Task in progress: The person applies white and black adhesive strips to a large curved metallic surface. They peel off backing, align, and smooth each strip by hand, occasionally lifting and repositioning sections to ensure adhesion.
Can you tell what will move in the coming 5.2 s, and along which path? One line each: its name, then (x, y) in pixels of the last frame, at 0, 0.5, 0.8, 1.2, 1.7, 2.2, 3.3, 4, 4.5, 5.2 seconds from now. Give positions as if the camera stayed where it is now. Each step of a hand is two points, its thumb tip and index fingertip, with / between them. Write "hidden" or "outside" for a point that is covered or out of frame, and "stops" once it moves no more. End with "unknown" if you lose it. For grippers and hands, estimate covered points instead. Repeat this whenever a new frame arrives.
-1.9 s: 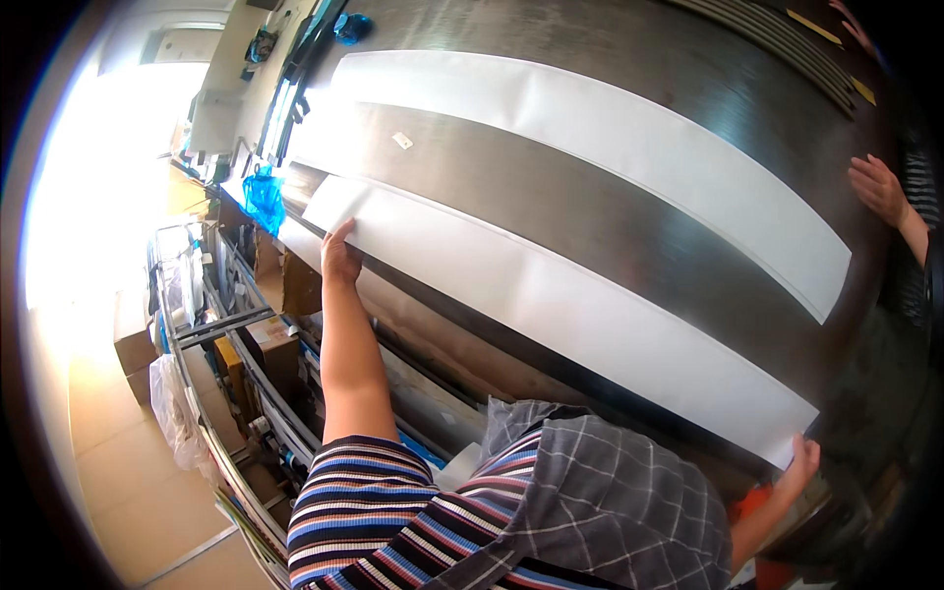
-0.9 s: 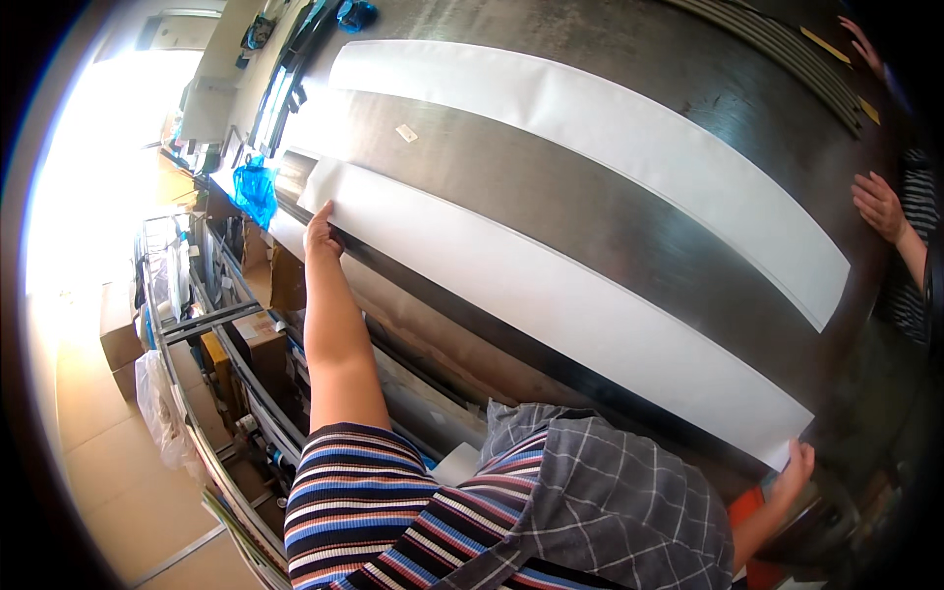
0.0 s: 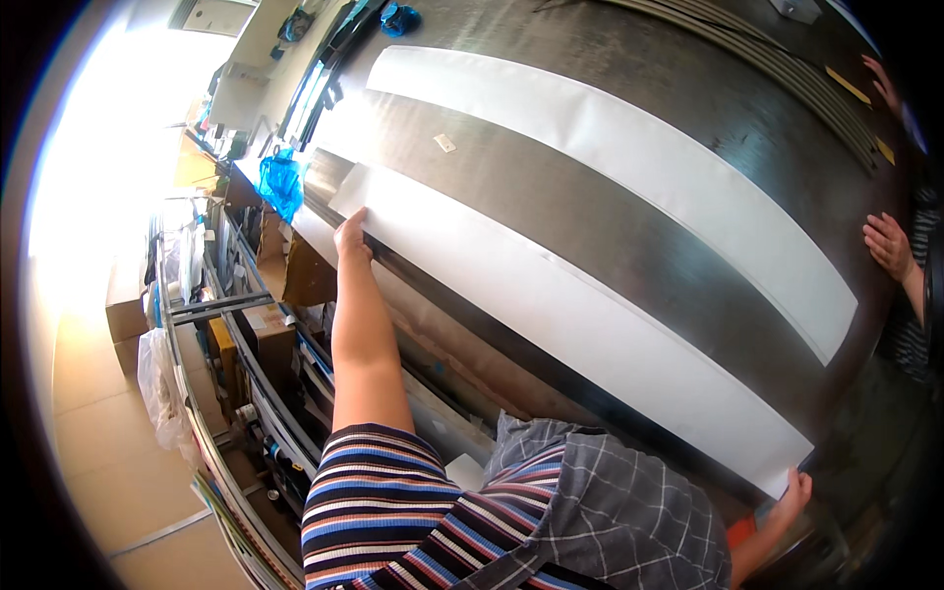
long white-backed adhesive strip: (561, 308) (558, 307) (560, 305) (590, 326) (709, 403) (702, 403) (352, 211) stops
bunch of curled black offcuts: hidden hidden hidden hidden hidden hidden (299, 62) (299, 62) (299, 62) (335, 32)
left hand: (362, 204)/(362, 211) (368, 206)/(362, 213) (376, 212)/(352, 226) (383, 206)/(389, 188) (560, 268)/(568, 238) (691, 433)/(722, 424) (422, 196)/(381, 176) (403, 185)/(369, 168) (355, 175)/(335, 156) (344, 53)/(341, 52)
right hand: (796, 469)/(794, 479) (795, 469)/(794, 478) (794, 470)/(794, 478) (789, 473)/(791, 479) (778, 450)/(780, 459) (778, 458)/(790, 464) (772, 438)/(805, 441) (484, 263)/(523, 226) (501, 268)/(536, 229) (423, 281)/(448, 261)

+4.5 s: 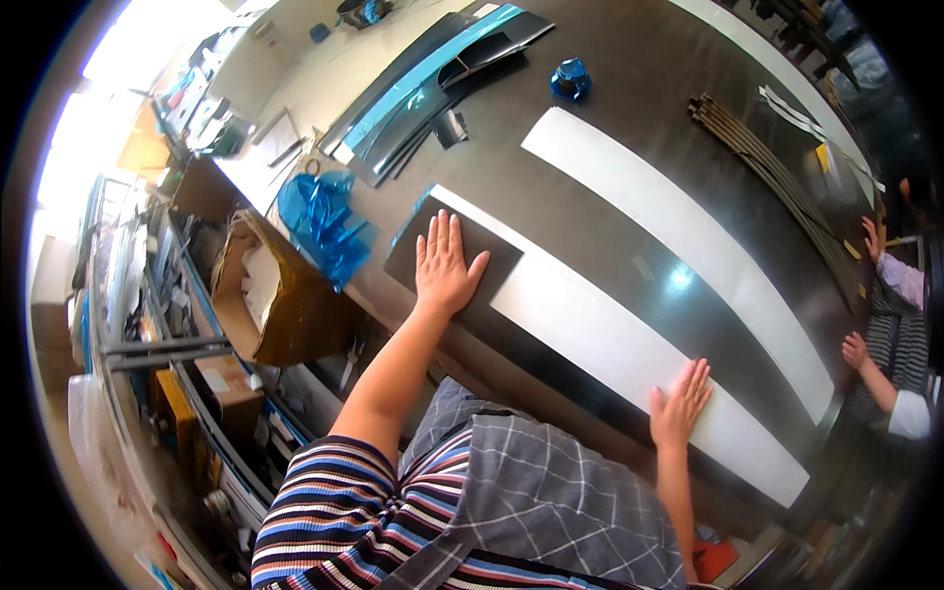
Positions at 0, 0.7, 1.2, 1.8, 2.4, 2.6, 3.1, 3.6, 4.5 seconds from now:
short black piece with white backing: hidden hidden hidden hidden (501, 124) (519, 140) (596, 218) (624, 213) (571, 224)
bunch of curled black offcuts: (479, 59) (492, 48) (528, 47) (440, 75) (467, 113) (484, 113) (492, 91) stops
left hand: (485, 254)/(450, 217) (464, 74)/(449, 69) (509, 84)/(503, 81) (447, 82)/(451, 93) (460, 113)/(467, 127) (478, 112)/(482, 122) (514, 256)/(570, 213) (552, 175)/(561, 182) (588, 252)/(611, 245)
right hand: (654, 387)/(695, 361) (609, 406)/(644, 390) (532, 159)/(537, 136) (500, 235)/(501, 232) (498, 150)/(510, 173) (523, 148)/(529, 176) (593, 235)/(632, 222) (685, 267)/(689, 256) (636, 239)/(640, 236)

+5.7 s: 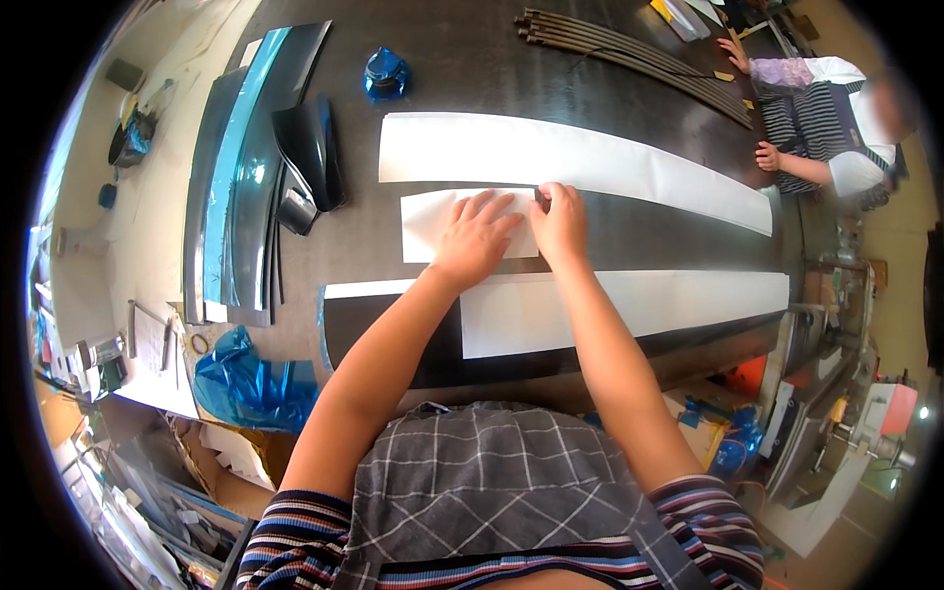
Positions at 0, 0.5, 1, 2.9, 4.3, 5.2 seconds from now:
short black piece with white backing: (469, 226) (452, 225) (473, 223) (459, 223) (400, 319) (398, 311)
left hand: (503, 240)/(519, 218) (405, 219)/(370, 191) (450, 227)/(467, 215) (465, 240)/(480, 210) (348, 320)/(344, 319) (348, 313)/(336, 315)
right hand: (535, 204)/(544, 189) (519, 214)/(532, 201) (552, 236)/(540, 217) (518, 240)/(498, 214) (461, 315)/(467, 317) (470, 318)/(488, 308)

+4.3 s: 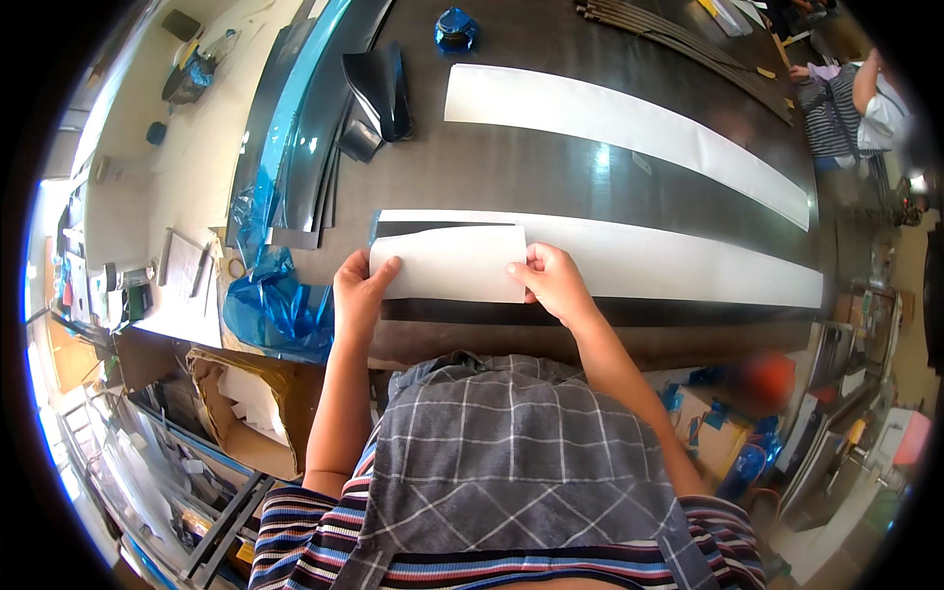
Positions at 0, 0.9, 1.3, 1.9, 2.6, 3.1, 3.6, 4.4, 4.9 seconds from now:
left hand: (397, 257)/(392, 258) (395, 257)/(381, 259) (396, 255)/(383, 257) (395, 253)/(380, 256) (396, 254)/(381, 258) (398, 254)/(382, 257) (400, 255)/(379, 260) (408, 265)/(405, 253) (469, 282)/(469, 242)
right hand: (509, 267)/(514, 271) (516, 274)/(535, 266) (515, 273)/(534, 266) (510, 269)/(519, 277) (513, 269)/(520, 275) (512, 268)/(522, 274) (516, 269)/(524, 275) (518, 267)/(527, 271) (518, 266)/(528, 254)

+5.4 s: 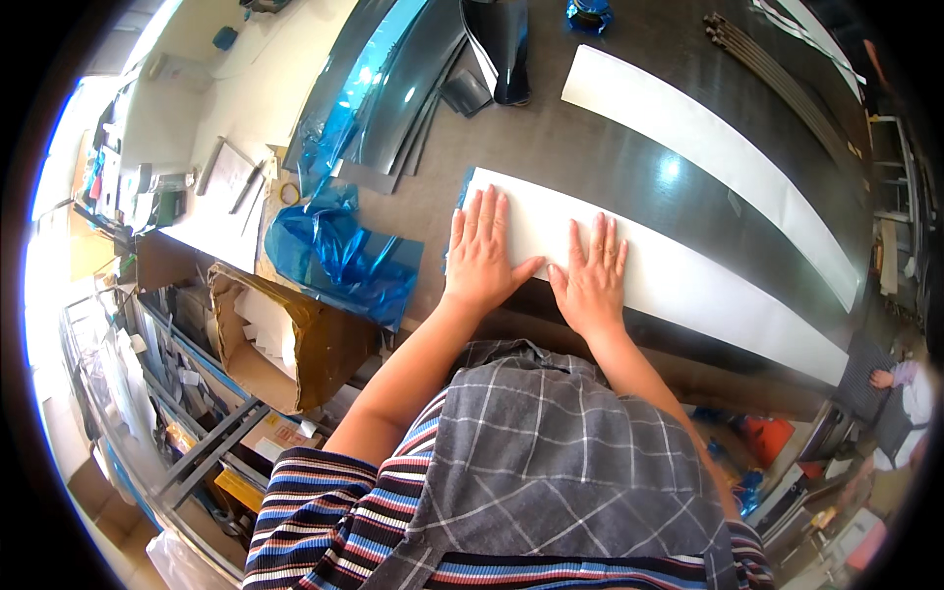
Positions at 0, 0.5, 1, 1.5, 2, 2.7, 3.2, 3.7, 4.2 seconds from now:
right hand: (555, 268)/(578, 222) (545, 288)/(582, 237) (539, 288)/(568, 234) (513, 294)/(543, 233) (601, 232)/(607, 226) (586, 231)/(590, 228) (562, 251)/(584, 227) (539, 298)/(570, 246) (556, 262)/(594, 217)

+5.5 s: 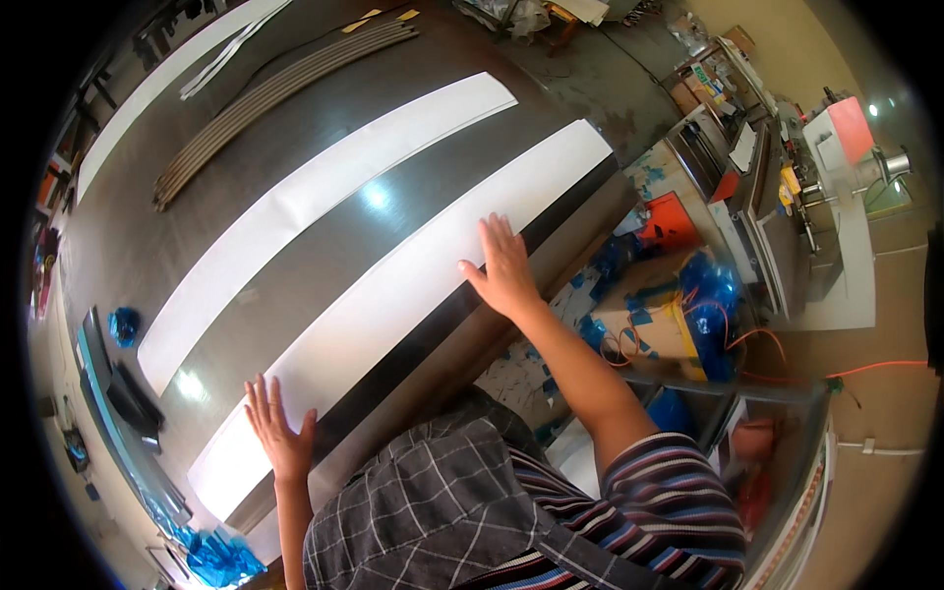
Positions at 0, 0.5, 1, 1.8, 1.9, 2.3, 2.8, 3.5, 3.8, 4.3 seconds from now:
long white-backed adhesive strip: (428, 268) (428, 268) (428, 268) (423, 291) (421, 289) (419, 290) (432, 300) (322, 160) (318, 126) (315, 112)
long glossy black strip: (416, 347) (416, 347) (416, 347) (423, 371) (421, 369) (422, 370) (426, 376) (310, 230) (302, 192) (307, 162)
short black piece with white backing: (232, 465) (232, 465) (232, 465) (217, 475) (216, 473) (215, 472) (228, 481) (127, 309) (129, 269) (133, 281)
left hand: (305, 415)/(271, 380) (339, 393)/(298, 362) (318, 396)/(280, 368) (317, 377)/(288, 346) (313, 373)/(286, 345) (309, 378)/(291, 358) (315, 401)/(299, 387) (216, 236)/(212, 222) (215, 191)/(213, 180) (200, 222)/(179, 206)
right hand: (458, 266)/(480, 221) (523, 207)/(546, 173) (525, 184)/(524, 159) (506, 203)/(503, 188) (505, 197)/(503, 185) (517, 189)/(511, 181) (526, 198)/(519, 193) (462, 68)/(459, 62) (418, 48)/(419, 48) (376, 91)/(383, 60)

